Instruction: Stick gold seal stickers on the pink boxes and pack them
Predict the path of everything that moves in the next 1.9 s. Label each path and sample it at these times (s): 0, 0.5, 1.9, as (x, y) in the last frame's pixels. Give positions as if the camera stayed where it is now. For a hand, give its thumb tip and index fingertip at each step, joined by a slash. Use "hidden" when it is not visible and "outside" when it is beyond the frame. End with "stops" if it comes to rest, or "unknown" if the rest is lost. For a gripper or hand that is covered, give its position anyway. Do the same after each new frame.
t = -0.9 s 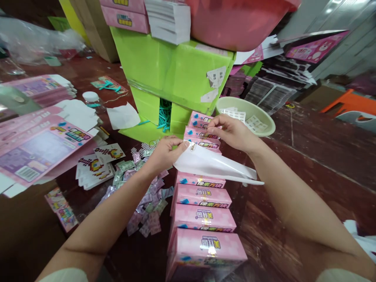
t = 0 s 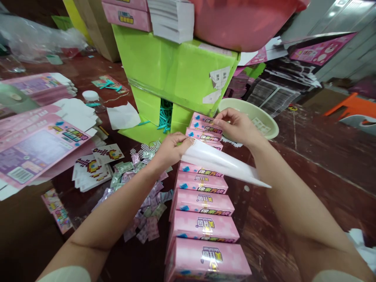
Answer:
left hand: (194, 138)/(186, 151) (197, 137)/(197, 139) (196, 142)/(186, 155)
right hand: (211, 122)/(214, 123) (208, 125)/(206, 123) (205, 117)/(212, 117)

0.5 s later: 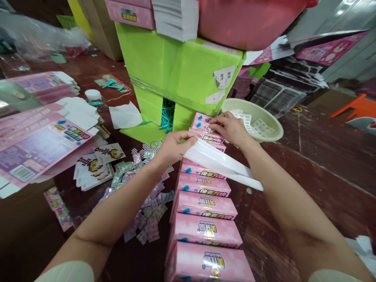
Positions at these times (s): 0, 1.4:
left hand: (200, 138)/(200, 140) (199, 143)/(189, 156)
right hand: (211, 125)/(209, 124) (209, 117)/(216, 118)

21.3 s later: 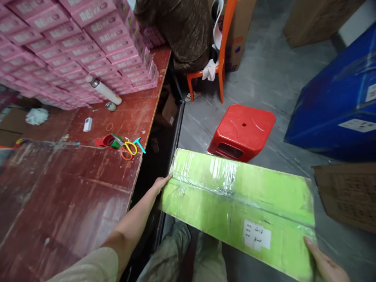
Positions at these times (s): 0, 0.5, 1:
taped lime-green carton: (238, 205) (238, 216) (238, 229)

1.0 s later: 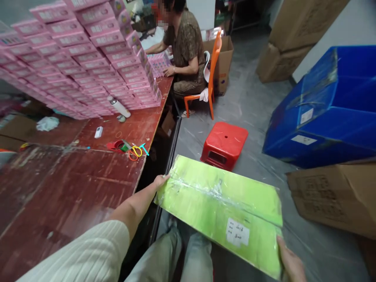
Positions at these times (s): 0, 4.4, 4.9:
taped lime-green carton: (220, 208) hidden outside

